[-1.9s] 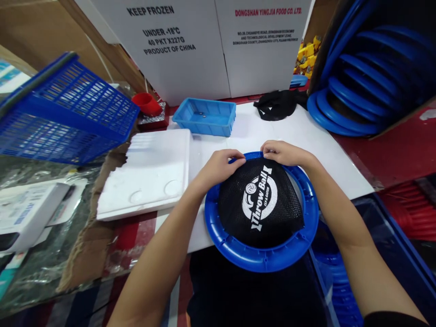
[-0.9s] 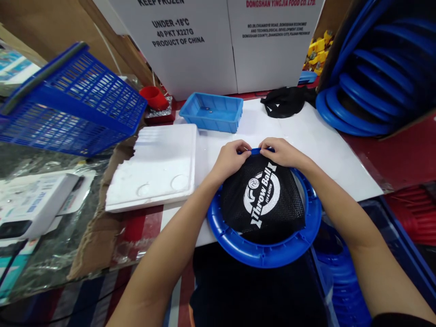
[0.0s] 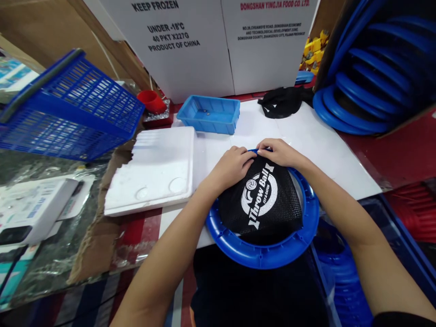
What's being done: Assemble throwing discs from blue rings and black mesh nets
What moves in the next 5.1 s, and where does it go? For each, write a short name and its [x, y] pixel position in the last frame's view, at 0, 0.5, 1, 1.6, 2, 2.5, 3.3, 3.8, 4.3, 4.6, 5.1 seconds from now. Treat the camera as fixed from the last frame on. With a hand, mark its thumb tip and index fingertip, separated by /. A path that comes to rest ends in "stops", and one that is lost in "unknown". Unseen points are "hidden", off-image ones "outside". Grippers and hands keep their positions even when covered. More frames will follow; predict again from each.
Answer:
blue plastic ring: [262, 210] [262, 210] [261, 208] [272, 183] [265, 193] [266, 198] [267, 193] stops
black Throw Ball mesh net: [260, 198] [259, 197] [258, 198] [268, 177] [262, 187] [262, 191] [264, 186] stops
left hand: [252, 161]/[257, 158] [249, 160]/[254, 159] [247, 158]/[249, 159] [241, 154]/[241, 154] [245, 164]/[255, 157] [242, 159]/[241, 160] [238, 152]/[241, 156] [236, 153]/[239, 159] stops
right hand: [258, 152]/[258, 154] [258, 151]/[258, 154] [263, 150]/[261, 150] [274, 159]/[278, 155] [268, 164]/[271, 159] [280, 160]/[283, 157] [281, 148]/[282, 150] [282, 148]/[282, 151] [282, 148]/[281, 151] [281, 148]/[277, 153] [280, 147]/[277, 150]

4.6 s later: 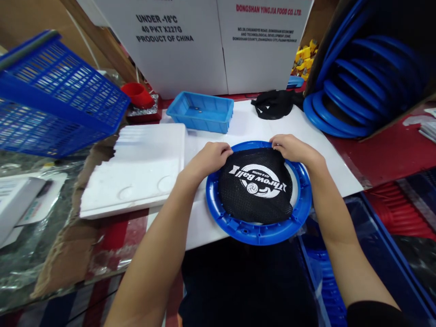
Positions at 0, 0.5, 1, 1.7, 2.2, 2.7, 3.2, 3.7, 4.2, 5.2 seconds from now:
blue plastic ring: [259, 193] [259, 193] [259, 195] [258, 195] [260, 198] [257, 198] [256, 198] [256, 198] [256, 198] [255, 205]
black Throw Ball mesh net: [256, 185] [256, 186] [255, 186] [255, 189] [256, 189] [253, 188] [253, 189] [252, 189] [253, 189] [251, 193]
left hand: [231, 152]/[232, 157] [230, 152]/[231, 158] [230, 152]/[232, 158] [247, 164]/[246, 157] [238, 151]/[242, 151] [237, 150]/[242, 146] [238, 149]/[237, 146] [237, 150]/[238, 149] [246, 153]/[251, 151] [242, 152]/[246, 151]
right hand: [274, 149]/[270, 153] [273, 147]/[270, 150] [273, 149]/[271, 153] [263, 160]/[258, 155] [265, 147]/[263, 150] [267, 148]/[264, 153] [267, 148]/[264, 152] [267, 149]/[264, 152] [258, 149]/[257, 152] [254, 150]/[253, 152]

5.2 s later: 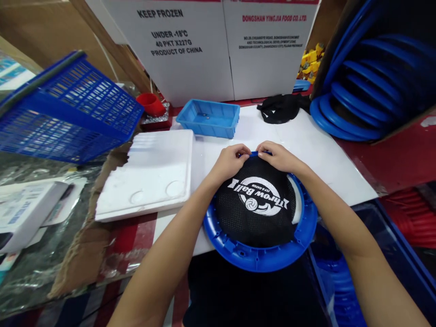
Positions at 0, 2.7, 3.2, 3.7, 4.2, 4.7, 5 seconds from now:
blue plastic ring: [261, 212] [259, 195] [268, 195] [262, 204] [265, 224] [269, 196] [269, 198]
black Throw Ball mesh net: [256, 199] [254, 191] [261, 190] [257, 198] [265, 214] [267, 190] [266, 191]
left hand: [247, 157]/[251, 157] [249, 165]/[253, 160] [246, 165]/[254, 157] [244, 175]/[265, 166] [247, 170]/[244, 166] [235, 154]/[235, 161] [248, 170]/[253, 166]

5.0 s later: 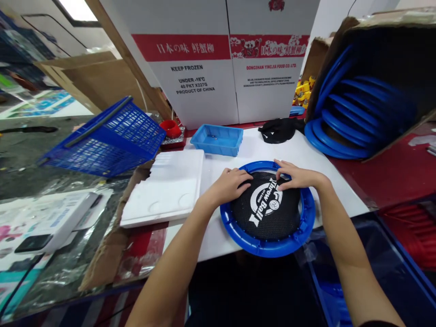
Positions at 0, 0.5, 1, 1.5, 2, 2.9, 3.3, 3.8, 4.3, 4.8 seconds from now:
blue plastic ring: [268, 209] [260, 213] [256, 213] [259, 211] [260, 211] [252, 207] [251, 208] [254, 211] [255, 216] [257, 216]
black Throw Ball mesh net: [266, 203] [260, 209] [257, 210] [259, 207] [259, 205] [250, 201] [249, 203] [252, 206] stops
left hand: [250, 183]/[254, 180] [258, 193]/[251, 184] [251, 193]/[247, 188] [245, 181]/[241, 180] [241, 182]/[242, 181] [236, 169]/[237, 170] [236, 171]/[238, 172] [241, 183]/[244, 181] [240, 183]/[238, 184] [241, 174]/[243, 175]
right hand: [279, 191]/[279, 182] [272, 183]/[276, 182] [275, 186]/[275, 181] [272, 178]/[271, 177] [271, 170]/[270, 173] [271, 169]/[270, 172] [271, 171]/[272, 173] [266, 183]/[262, 179] [266, 182]/[269, 181] [269, 174]/[271, 175]

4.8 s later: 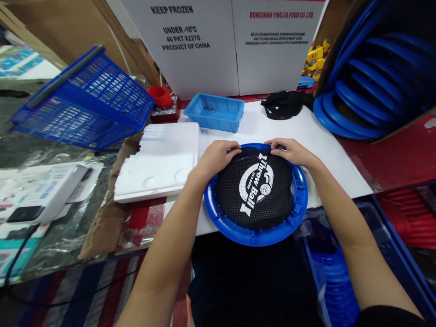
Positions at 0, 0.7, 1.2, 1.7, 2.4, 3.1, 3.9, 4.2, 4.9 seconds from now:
left hand: [241, 151]/[243, 153] [244, 151]/[243, 151] [244, 149]/[244, 150] [246, 149]/[244, 149] [244, 150]/[242, 151] [238, 155]/[237, 158] [252, 162]/[258, 154] [255, 170]/[254, 161] [254, 151]/[252, 153]
right hand: [271, 152]/[273, 153] [271, 149]/[275, 152] [271, 150]/[275, 152] [268, 154]/[262, 154] [266, 163]/[263, 161] [266, 164]/[269, 160] [267, 160]/[268, 157] [268, 158]/[266, 157] [266, 149]/[265, 152]

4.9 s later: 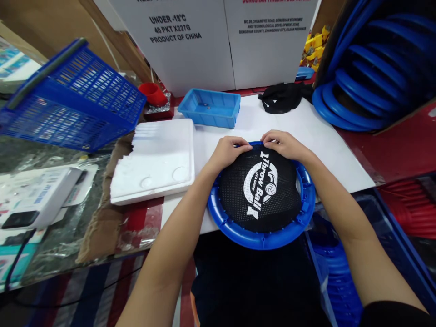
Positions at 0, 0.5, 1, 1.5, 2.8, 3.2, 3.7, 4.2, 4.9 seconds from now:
blue plastic ring: [262, 195] [262, 194] [262, 196] [261, 196] [263, 206] stops
black Throw Ball mesh net: [260, 188] [260, 187] [260, 188] [259, 189] [261, 200] [260, 196] stops
left hand: [252, 147]/[250, 149] [253, 145]/[251, 148] [254, 145]/[251, 143] [253, 151]/[252, 150] [256, 167]/[250, 165] [251, 154]/[250, 155] [251, 150]/[249, 152] [253, 150]/[250, 151] [248, 161]/[250, 160]
right hand: [265, 145]/[264, 148] [263, 145]/[264, 148] [257, 148]/[256, 149] [259, 146]/[260, 149] [264, 165]/[251, 164] [257, 152]/[260, 152] [258, 149]/[260, 153] [258, 151]/[260, 153] [274, 126]/[275, 134]

